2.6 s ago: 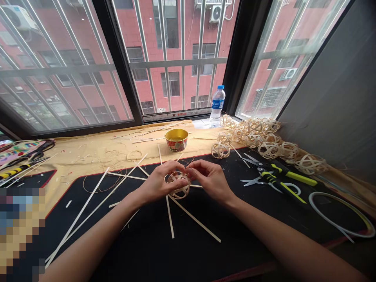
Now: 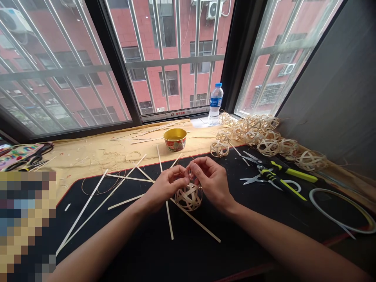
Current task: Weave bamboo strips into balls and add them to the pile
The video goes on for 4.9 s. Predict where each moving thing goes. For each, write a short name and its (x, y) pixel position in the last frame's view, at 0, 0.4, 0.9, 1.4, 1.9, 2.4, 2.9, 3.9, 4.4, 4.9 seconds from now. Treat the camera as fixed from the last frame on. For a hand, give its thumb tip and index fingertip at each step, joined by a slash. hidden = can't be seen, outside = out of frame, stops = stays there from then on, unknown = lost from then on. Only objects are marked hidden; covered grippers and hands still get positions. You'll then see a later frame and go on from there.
woven bamboo ball: (189, 194) (189, 191) (187, 195) (187, 199) (189, 202) (171, 176) (153, 170) (166, 165) (193, 153) (294, 121)
left hand: (195, 180)/(188, 180) (192, 175)/(190, 180) (192, 176)/(194, 180) (194, 175)/(195, 176) (195, 179)/(191, 186) (178, 161)/(176, 161) (163, 154)/(155, 156) (163, 153)/(159, 157) (178, 157)/(174, 157) (173, 170)/(171, 171)
right hand: (189, 164)/(191, 166) (192, 162)/(193, 165) (195, 160)/(196, 164) (197, 157)/(197, 163) (201, 152)/(200, 157) (193, 156)/(188, 159) (187, 166)/(186, 162) (183, 172)/(176, 166) (198, 149)/(191, 147) (278, 124)/(311, 108)

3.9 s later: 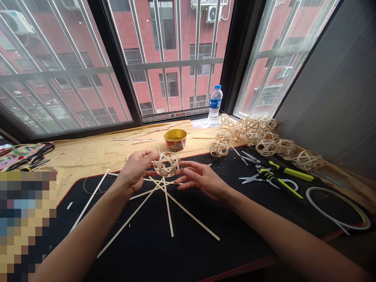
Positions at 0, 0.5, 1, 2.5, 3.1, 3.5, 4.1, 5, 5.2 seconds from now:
woven bamboo ball: (167, 164) (193, 152) (290, 122) hidden hidden hidden hidden hidden hidden
woven bamboo ball: (219, 149) (219, 149) (219, 149) (179, 165) (184, 167) (188, 175) (190, 180) (185, 174) (185, 170)
left hand: (164, 152)/(160, 156) (178, 155)/(175, 156) (174, 169)/(171, 170) (186, 175)/(179, 149) (185, 176)/(182, 160) (188, 185)/(187, 168) (192, 181)/(186, 175) (181, 168)/(174, 166) (179, 166)/(172, 164)
right hand: (183, 170)/(177, 165) (198, 148)/(191, 147) (275, 125)/(307, 109) (189, 172)/(182, 152) (191, 165)/(184, 157) (192, 170)/(189, 168) (190, 174)/(190, 175) (193, 176)/(187, 171) (191, 163)/(186, 163)

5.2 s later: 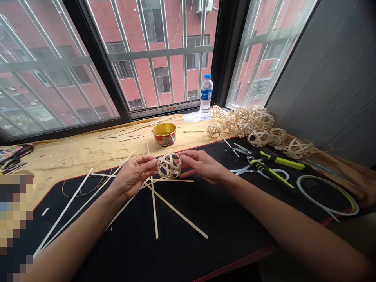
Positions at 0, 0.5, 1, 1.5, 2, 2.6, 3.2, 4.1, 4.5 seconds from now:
woven bamboo ball: (169, 166) (174, 152) (176, 161) (177, 161) (178, 164) (179, 163) (178, 164) (193, 152) (198, 157)
thin brown strand: (79, 190) (79, 190) (79, 190) (79, 190) (79, 190) (79, 190) (79, 190) (85, 189) (86, 178)
left hand: (162, 162)/(157, 161) (165, 161)/(160, 147) (178, 175)/(169, 146) (178, 177)/(159, 142) (179, 179)/(168, 150) (179, 180)/(160, 150) (176, 178)/(167, 152) (95, 178)/(83, 184) (100, 149)/(91, 157)
right hand: (177, 158)/(172, 159) (180, 150)/(172, 144) (174, 172)/(172, 145) (174, 175)/(174, 143) (172, 183)/(175, 147) (172, 185)/(176, 147) (172, 183)/(175, 147) (186, 157)/(191, 141) (189, 148)/(193, 140)

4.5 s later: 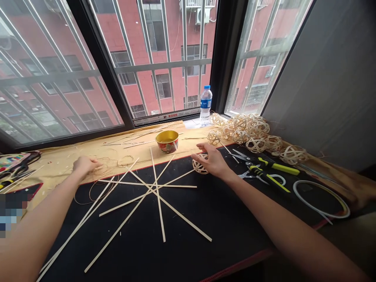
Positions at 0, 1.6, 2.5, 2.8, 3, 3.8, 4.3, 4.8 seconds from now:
green and black shears: (261, 167) (230, 186) (168, 234) (174, 216) (163, 184) (157, 182) (158, 186) (160, 182)
thin brown strand: (96, 184) (91, 210) (123, 213) (111, 198) (107, 194) (106, 177) (115, 177) (114, 172)
left hand: (108, 156)/(100, 163) (114, 221)/(120, 215) (115, 171)/(118, 172) unknown
right hand: (192, 155)/(196, 146) (219, 200)/(210, 191) (179, 268)/(157, 249) (183, 234)/(171, 228) (172, 190)/(169, 196) (171, 180)/(157, 194) (169, 185)/(153, 198) (172, 185)/(160, 194)

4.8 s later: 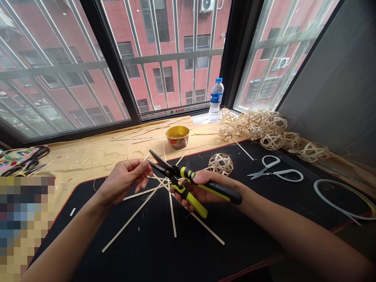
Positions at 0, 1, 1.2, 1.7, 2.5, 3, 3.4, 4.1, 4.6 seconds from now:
woven bamboo ball: (220, 164) (220, 164) (220, 164) (220, 164) (220, 164) (220, 164) (219, 168) (187, 178) (185, 180)
green and black shears: (183, 179) (182, 184) (183, 181) (260, 163) (279, 165) stops
thin brown strand: (152, 168) (146, 166) (149, 167) (145, 162) (134, 148) (332, 75) (224, 133) (197, 159) (195, 174)
right hand: (195, 181)/(181, 190) (187, 192)/(176, 195) (186, 188)/(178, 191) (252, 170)/(261, 162) (257, 98)/(269, 118) (338, 75)/(344, 66) (231, 134)/(228, 135) (202, 158)/(203, 162) (198, 173)/(199, 177)

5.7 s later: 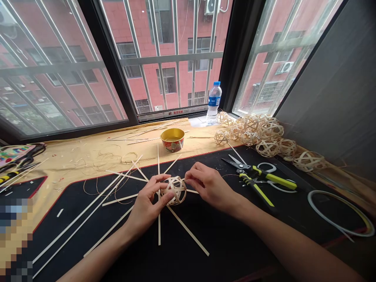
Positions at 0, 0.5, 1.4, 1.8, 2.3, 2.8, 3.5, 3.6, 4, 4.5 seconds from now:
woven bamboo ball: (175, 190) (174, 193) (164, 179) (168, 186) (168, 194) (165, 193) (164, 189) stops
thin brown strand: (183, 180) (179, 185) (184, 165) (188, 172) (174, 155) (162, 149) (158, 149) (159, 150) (160, 151) (162, 152)
left hand: (174, 192)/(175, 193) (173, 194)/(170, 188) (146, 166)/(139, 169) (150, 169)/(146, 172) (179, 149)/(173, 155) (164, 148)/(160, 149) (162, 145)/(156, 149) (164, 146)/(156, 150) (168, 148)/(159, 148) (162, 150)/(160, 154)
right hand: (188, 179)/(186, 184) (184, 187)/(182, 190) (213, 144)/(220, 157) (216, 140)/(220, 142) (176, 148)/(175, 152) (163, 137)/(169, 145) (158, 153)/(169, 158) (158, 155)/(169, 157) (157, 157)/(169, 160) (161, 158)/(170, 163)

